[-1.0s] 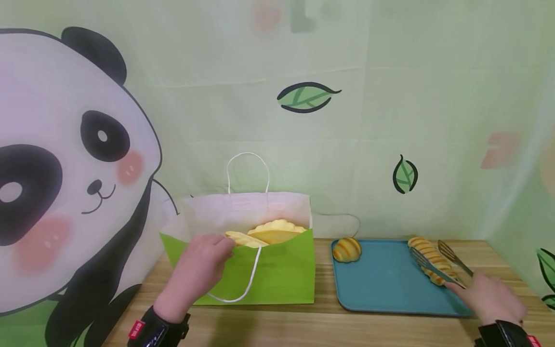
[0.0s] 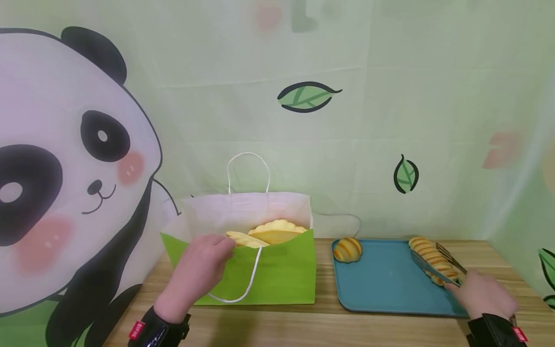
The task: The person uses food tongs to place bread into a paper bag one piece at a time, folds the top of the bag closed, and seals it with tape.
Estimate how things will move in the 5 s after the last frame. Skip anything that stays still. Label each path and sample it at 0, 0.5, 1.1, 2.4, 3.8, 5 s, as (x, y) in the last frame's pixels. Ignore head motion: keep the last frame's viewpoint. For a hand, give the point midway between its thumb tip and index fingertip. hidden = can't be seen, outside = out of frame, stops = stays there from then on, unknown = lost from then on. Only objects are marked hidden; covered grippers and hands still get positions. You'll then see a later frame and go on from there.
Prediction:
metal food tongs: (445, 267) (445, 267) (443, 266) (440, 265) (413, 241) (385, 217)
long striped bread roll: (433, 260) (432, 260) (431, 261) (426, 260) (394, 230) (362, 205)
right hand: (437, 277) (437, 275) (437, 273) (440, 276) (415, 250) (389, 223)

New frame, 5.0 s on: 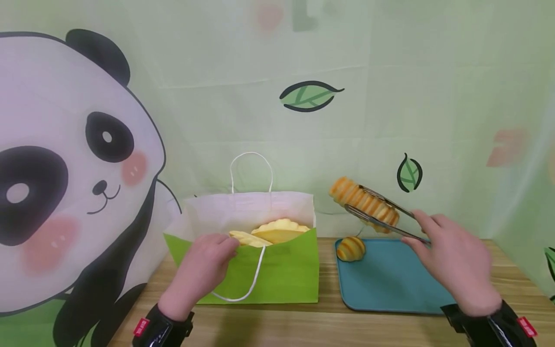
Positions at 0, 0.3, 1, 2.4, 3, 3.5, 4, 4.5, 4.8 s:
metal food tongs: (388, 216) (381, 212) (350, 204) (308, 206) (304, 212) (301, 216) (292, 215) (281, 212) (275, 210)
long striped bread roll: (365, 204) (357, 202) (324, 198) (278, 201) (277, 209) (275, 213) (267, 213) (257, 210) (252, 209)
right hand: (392, 222) (388, 219) (359, 209) (318, 210) (313, 214) (311, 216) (302, 215) (292, 212) (286, 211)

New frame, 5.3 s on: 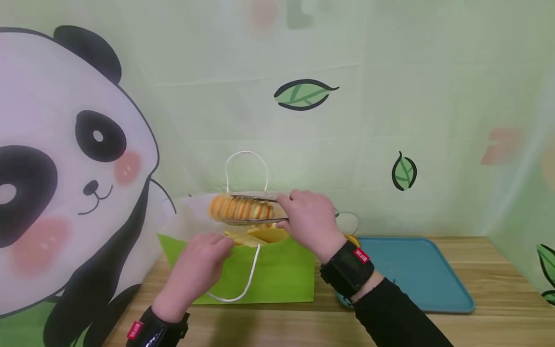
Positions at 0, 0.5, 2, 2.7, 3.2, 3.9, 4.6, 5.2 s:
metal food tongs: (265, 210) (258, 211) (265, 210) (278, 207) (296, 202) (331, 208) (362, 219) (368, 238)
long striped bread roll: (242, 209) (237, 211) (192, 234) stops
right hand: (276, 212) (269, 211) (276, 212) (289, 210) (305, 206) (337, 211) (364, 223) (368, 240)

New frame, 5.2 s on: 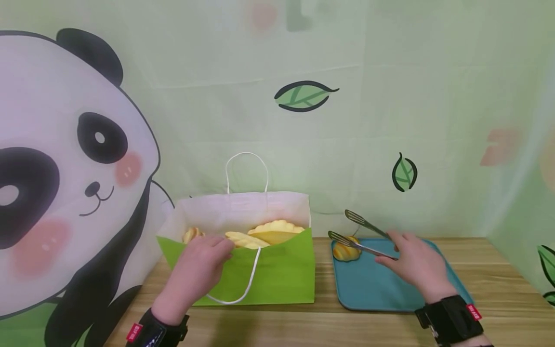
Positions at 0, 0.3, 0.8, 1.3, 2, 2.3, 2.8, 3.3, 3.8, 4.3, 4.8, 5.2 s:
metal food tongs: (369, 239) (369, 245) (368, 251) (368, 253) (367, 255) (366, 254) (365, 255) (365, 254) (366, 254) (368, 254) (372, 254) (376, 254)
right hand: (369, 241) (369, 247) (368, 254) (369, 256) (367, 257) (367, 258) (365, 258) (366, 259) (367, 258) (368, 258) (373, 258) (377, 259)

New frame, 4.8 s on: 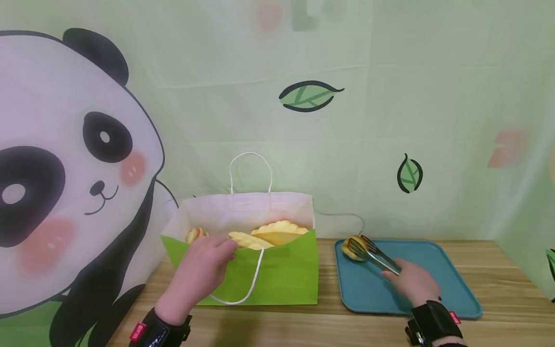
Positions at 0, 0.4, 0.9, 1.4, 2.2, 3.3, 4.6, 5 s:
metal food tongs: (376, 255) (380, 256) (381, 249) (379, 241) (370, 225) (355, 207) (317, 217) (314, 221)
small round striped bun: (355, 248) (357, 248) (354, 238) (350, 229) (338, 212) (321, 194) (283, 216) (280, 221)
right hand: (377, 260) (381, 260) (380, 255) (376, 248) (371, 231) (358, 217) (326, 222) (323, 224)

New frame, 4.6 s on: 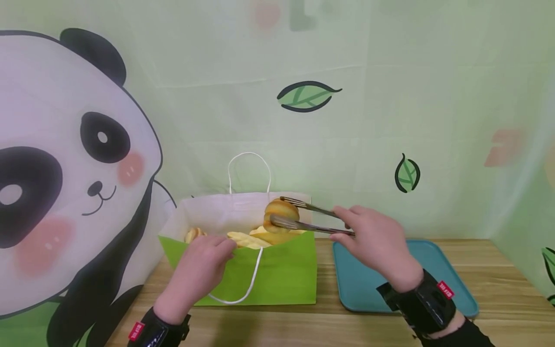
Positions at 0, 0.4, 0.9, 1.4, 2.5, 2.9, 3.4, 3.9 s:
metal food tongs: (316, 217) (312, 220) (312, 217) (317, 217) (370, 229) (384, 234) (408, 241) (433, 250)
small round striped bun: (281, 216) (279, 220) (275, 234) hidden hidden hidden hidden hidden
right hand: (324, 221) (321, 223) (319, 222) (324, 222) (367, 233) (378, 239) (401, 248) (428, 257)

